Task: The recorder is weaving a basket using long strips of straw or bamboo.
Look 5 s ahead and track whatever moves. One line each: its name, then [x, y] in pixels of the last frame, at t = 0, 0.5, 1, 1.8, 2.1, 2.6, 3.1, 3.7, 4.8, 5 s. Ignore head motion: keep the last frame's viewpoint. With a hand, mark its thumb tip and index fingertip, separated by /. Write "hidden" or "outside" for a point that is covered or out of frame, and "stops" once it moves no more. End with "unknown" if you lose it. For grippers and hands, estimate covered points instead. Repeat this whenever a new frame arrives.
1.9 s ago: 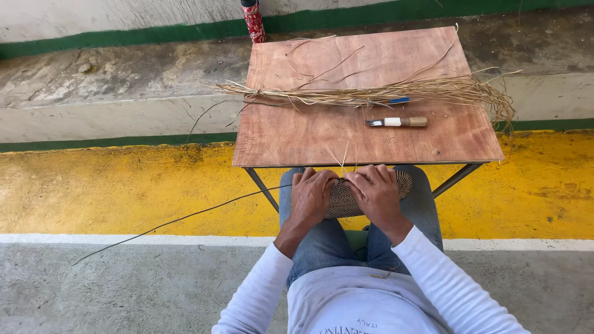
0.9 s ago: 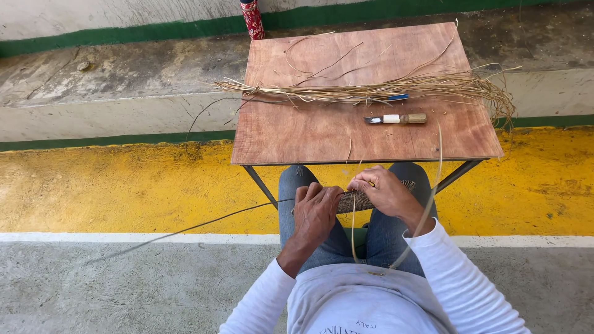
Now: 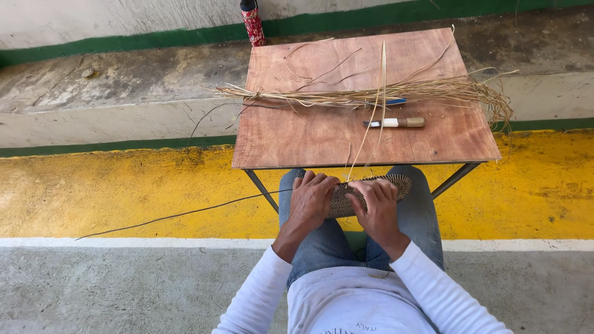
oval woven basket piece: [345, 199] [354, 196] [350, 201] [350, 201] [351, 202] [349, 200] [355, 193] [356, 191] [343, 200] [344, 201]
pale straw weaving strip: [369, 125] [337, 228] [372, 131] [380, 129] [382, 129] [356, 167] [344, 177] [346, 190] [348, 134] [345, 135]
long dark core strip: [181, 214] [178, 222] [187, 231] [191, 240] [187, 232] [175, 225] [185, 224] [172, 225] [188, 232] [189, 233]
right hand: [346, 197]/[349, 186] [323, 327]/[320, 324] [352, 177]/[347, 170] [348, 185]/[348, 177] [346, 189]/[343, 172] [370, 199]/[363, 190] [334, 235]/[332, 218] [336, 224]/[331, 218] [341, 188]/[344, 177] [348, 188]/[344, 183]

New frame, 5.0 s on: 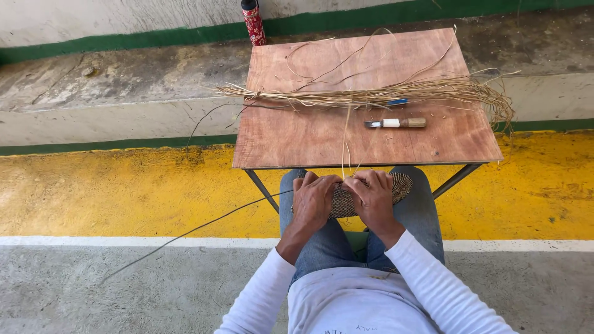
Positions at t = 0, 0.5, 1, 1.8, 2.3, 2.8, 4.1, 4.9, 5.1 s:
oval woven basket piece: [345, 200] [358, 197] [350, 202] [352, 203] [351, 193] [354, 190] [349, 200] [352, 194] [354, 189]
pale straw weaving strip: [346, 135] [330, 249] [370, 200] [366, 184] [366, 177] [337, 187] [341, 197] [331, 194] [358, 188]
long dark core strip: [190, 231] [199, 239] [200, 240] [198, 242] [199, 240] [206, 231] [193, 239] [155, 236] [194, 223]
left hand: [335, 186]/[340, 179] [342, 203]/[337, 189] [339, 204]/[343, 194] [341, 203]/[340, 196] [337, 188]/[337, 181] [335, 185]/[335, 180] [333, 190]/[327, 187] [334, 184]/[332, 182] [336, 186]/[334, 183]
right hand: [349, 187]/[345, 183] [321, 227]/[320, 218] [352, 187]/[351, 181] [346, 193]/[347, 190] [348, 206]/[345, 193] [331, 241]/[327, 221] [352, 188]/[354, 182] [332, 250]/[329, 243] [337, 217]/[330, 209]

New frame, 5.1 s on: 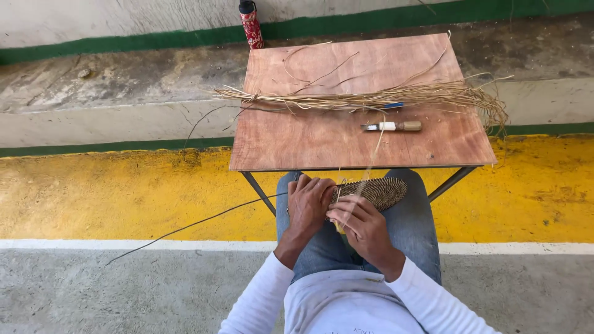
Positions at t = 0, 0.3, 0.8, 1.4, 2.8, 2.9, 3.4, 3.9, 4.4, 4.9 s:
oval woven basket piece: [353, 192] [355, 196] [349, 194] [350, 198] [344, 202] [344, 202] [340, 197] [350, 197] stops
pale straw weaving strip: [357, 190] [316, 202] [324, 168] [328, 212] [348, 188] [350, 188] [333, 177] [314, 198] [338, 199] [330, 188]
long dark core strip: [193, 225] [147, 229] [167, 241] [167, 240] [172, 250] [167, 250] [171, 244] [174, 239] [177, 232] [175, 241]
right hand: [336, 219]/[329, 211] [336, 225]/[325, 216] [339, 209]/[338, 194] [314, 293]/[316, 287] [334, 188]/[334, 183] [335, 187]/[333, 182] [336, 202]/[336, 197] [327, 236]/[318, 235] [327, 232]/[321, 230] [346, 239]/[339, 235]

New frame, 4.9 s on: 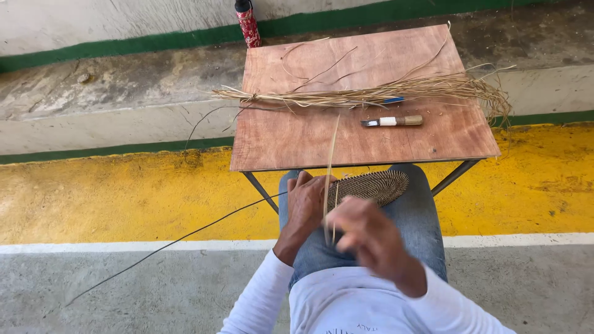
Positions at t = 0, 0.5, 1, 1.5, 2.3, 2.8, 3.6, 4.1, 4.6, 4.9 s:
oval woven basket piece: [353, 190] [340, 198] [350, 193] [341, 198] [341, 198] [341, 198] [344, 199] [344, 199] [343, 195] [339, 198]
pale straw weaving strip: [328, 186] [328, 170] [325, 226] [327, 193] [351, 183] [350, 183] [347, 182] [346, 189] [336, 189] [336, 185]
long dark core strip: [175, 241] [177, 237] [153, 244] [165, 258] [183, 249] [180, 250] [175, 246] [174, 247] [167, 251] [142, 225]
left hand: [328, 187]/[334, 179] [326, 186]/[334, 176] [325, 178]/[323, 177] [322, 192]/[323, 184] [324, 192]/[324, 186] [325, 193]/[324, 186] [328, 194]/[326, 191] [327, 193]/[325, 190] [324, 188]/[324, 185] [320, 181]/[322, 179]
right hand: [344, 236]/[337, 233] [334, 188]/[336, 173] outside/[308, 330] [330, 176]/[327, 169] [331, 181]/[331, 174] [331, 181]/[332, 173] [330, 185]/[331, 174] [331, 185]/[331, 172] [356, 165]/[358, 148] [350, 194]/[354, 181]

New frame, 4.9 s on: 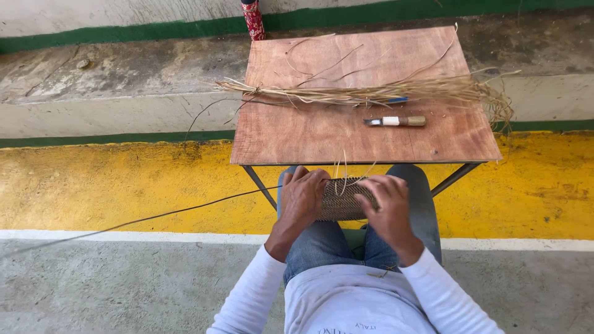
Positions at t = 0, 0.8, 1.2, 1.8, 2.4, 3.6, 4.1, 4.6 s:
pale straw weaving strip: [343, 186] [340, 168] [332, 194] [335, 197] [337, 220] [349, 153] [327, 220] [334, 203]
long dark core strip: [144, 219] [152, 212] [165, 212] [153, 215] [146, 232] [159, 229] [151, 231] [165, 248]
left hand: [327, 181]/[328, 179] [327, 188]/[339, 178] [329, 191]/[340, 178] [329, 186]/[338, 177] [328, 189]/[339, 177] [330, 184]/[329, 182] [327, 177]/[325, 177] [328, 196]/[330, 186]
right hand: [356, 195]/[361, 183] [352, 183]/[352, 176] [331, 242]/[327, 235] [321, 249]/[318, 225] [316, 279]/[317, 268] [335, 202]/[336, 192] [306, 327]/[307, 321] [340, 178]/[338, 170]

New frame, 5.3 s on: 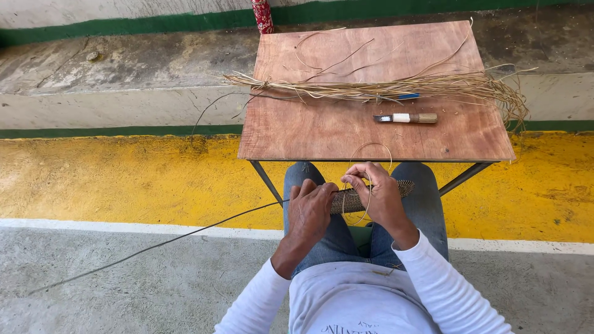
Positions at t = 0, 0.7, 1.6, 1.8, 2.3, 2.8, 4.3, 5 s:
pale straw weaving strip: [369, 190] [347, 205] [333, 185] [330, 220] [336, 214] [344, 154] [328, 222] [366, 193]
long dark core strip: [160, 248] [165, 243] [161, 230] [163, 221] [169, 217] [159, 231] [147, 236] [195, 236]
left hand: [337, 195]/[336, 189] [334, 190]/[336, 183] [342, 191]/[333, 187] [336, 184]/[333, 181] [337, 184]/[335, 183] [330, 184]/[337, 175] [333, 178]/[331, 177] [335, 193]/[334, 186]
right hand: [347, 178]/[350, 171] [352, 170]/[350, 157] [340, 210]/[334, 205] [318, 271]/[308, 264] [305, 288]/[306, 283] [347, 210]/[347, 202] [306, 331]/[308, 326] [344, 176]/[346, 170]

